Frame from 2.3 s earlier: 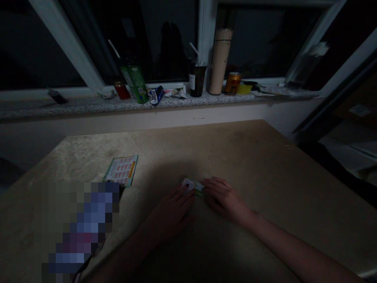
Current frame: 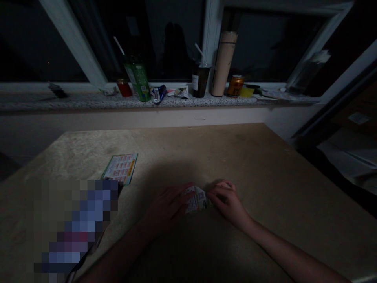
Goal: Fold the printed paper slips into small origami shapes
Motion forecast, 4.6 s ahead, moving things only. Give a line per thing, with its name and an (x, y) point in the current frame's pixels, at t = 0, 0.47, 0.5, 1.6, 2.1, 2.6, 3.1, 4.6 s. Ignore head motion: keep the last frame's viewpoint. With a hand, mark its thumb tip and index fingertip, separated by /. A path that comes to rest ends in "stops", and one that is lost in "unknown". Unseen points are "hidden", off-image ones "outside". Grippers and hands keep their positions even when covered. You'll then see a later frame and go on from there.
folded green and white printed paper slip: (196, 200) (203, 194) (203, 194) (202, 194) (201, 194) (196, 196) stops
left hand: (183, 204)/(194, 194) (195, 218)/(204, 195) (196, 220)/(204, 195) (200, 223)/(204, 192) (201, 224)/(203, 192) (198, 223)/(198, 191) (194, 212)/(196, 185) (190, 201)/(195, 185)
right hand: (207, 192)/(211, 201) (208, 189)/(213, 196) (208, 189)/(213, 195) (209, 189)/(211, 189) (207, 198)/(200, 190) (205, 203)/(194, 194) (201, 206)/(192, 198) (198, 206)/(189, 200)

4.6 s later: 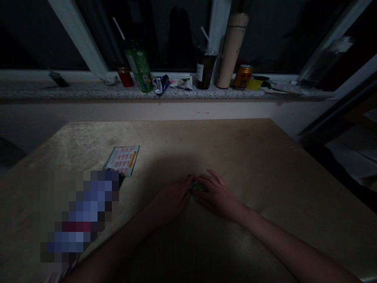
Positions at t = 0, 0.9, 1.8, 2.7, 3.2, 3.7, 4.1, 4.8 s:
left hand: (190, 194)/(196, 179) (190, 194)/(197, 180) (190, 194)/(198, 182) (193, 198)/(198, 183) (193, 197)/(199, 184) (195, 204)/(199, 185) (191, 196)/(200, 183) (194, 191)/(200, 178)
right hand: (198, 199)/(190, 193) (197, 203)/(191, 187) (197, 204)/(196, 179) (196, 203)/(195, 185) (199, 203)/(198, 196) (202, 212)/(197, 196) (204, 216)/(197, 200) (197, 208)/(196, 200)

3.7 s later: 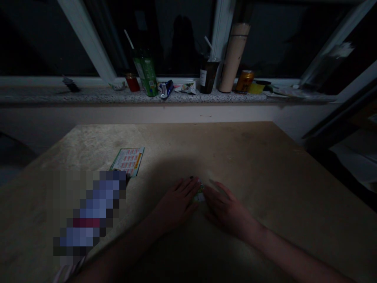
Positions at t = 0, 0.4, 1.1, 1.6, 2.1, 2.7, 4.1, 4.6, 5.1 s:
left hand: (199, 205)/(203, 186) (195, 197)/(203, 184) (197, 192)/(203, 179) (193, 193)/(202, 182) (193, 195)/(203, 183) (194, 190)/(200, 183) (195, 193)/(199, 187) (192, 187)/(196, 187) (194, 193)/(195, 191)
right hand: (205, 213)/(200, 197) (208, 216)/(201, 200) (201, 209)/(200, 201) (195, 213)/(198, 193) (194, 204)/(198, 197) (200, 197)/(200, 193) (202, 197)/(202, 190) (203, 203)/(200, 198) (206, 201)/(203, 196)

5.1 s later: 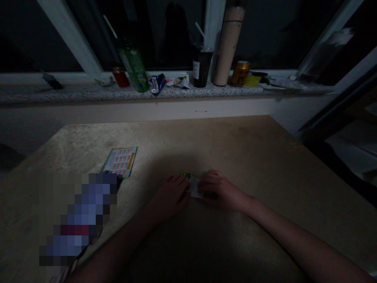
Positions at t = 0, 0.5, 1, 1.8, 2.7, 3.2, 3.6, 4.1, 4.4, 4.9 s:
left hand: (189, 192)/(190, 191) (195, 193)/(193, 191) (194, 191)/(192, 191) (193, 192)/(192, 191) (193, 188)/(193, 187) (193, 190)/(193, 187) (198, 223)/(199, 194) (194, 220)/(197, 195) stops
right hand: (201, 201)/(198, 196) (197, 186)/(200, 187) (198, 182)/(200, 184) (196, 180)/(198, 179) (197, 179)/(196, 179) (195, 180)/(196, 180) (195, 180)/(195, 179) (195, 179)/(196, 179) (195, 180)/(196, 179) (200, 192)/(194, 184)

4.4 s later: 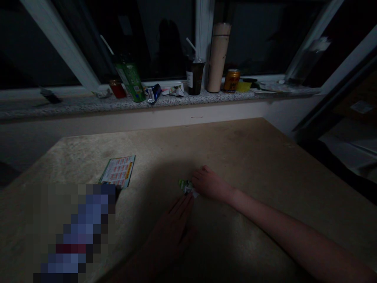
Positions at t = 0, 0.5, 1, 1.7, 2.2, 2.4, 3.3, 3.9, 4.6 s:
left hand: (193, 228)/(196, 201) (195, 227)/(197, 200) (196, 230)/(197, 202) (193, 228)/(195, 204) (191, 228)/(196, 202) (190, 229)/(196, 202) (190, 230)/(195, 202) (192, 225)/(196, 202) (192, 219)/(194, 195)
right hand: (195, 186)/(195, 185) (200, 199)/(193, 191) (203, 221)/(193, 198) (202, 221)/(192, 201) (206, 212)/(199, 197) (207, 209)/(200, 193) (208, 204)/(203, 191) (209, 205)/(202, 190) (206, 212)/(197, 206)

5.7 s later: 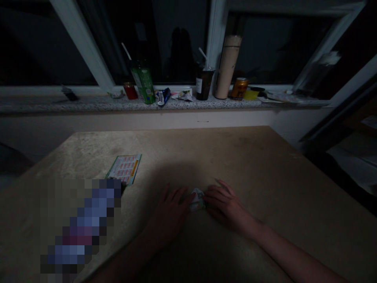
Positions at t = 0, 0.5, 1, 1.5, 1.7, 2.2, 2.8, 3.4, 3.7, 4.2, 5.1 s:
folded green and white printed paper slip: (197, 199) (198, 199) (198, 198) (196, 198) (196, 197) (198, 196) (198, 191) (201, 190) (201, 195) (204, 197) (203, 199)
left hand: (188, 208)/(197, 195) (198, 211)/(196, 199) (198, 209)/(196, 198) (199, 210)/(196, 199) (199, 208)/(197, 197) (198, 203)/(196, 197) (197, 203)/(196, 193) (197, 200)/(198, 186) (199, 206)/(200, 189) (199, 203)/(202, 195) (195, 196)/(199, 204)
right hand: (209, 208)/(200, 199) (207, 207)/(202, 204) (205, 209)/(202, 200) (205, 207)/(201, 201) (205, 207)/(203, 202) (206, 201)/(209, 202) (205, 194)/(203, 195) (206, 198)/(211, 181) (202, 207)/(202, 196) (203, 209)/(200, 200) (210, 195)/(208, 217)

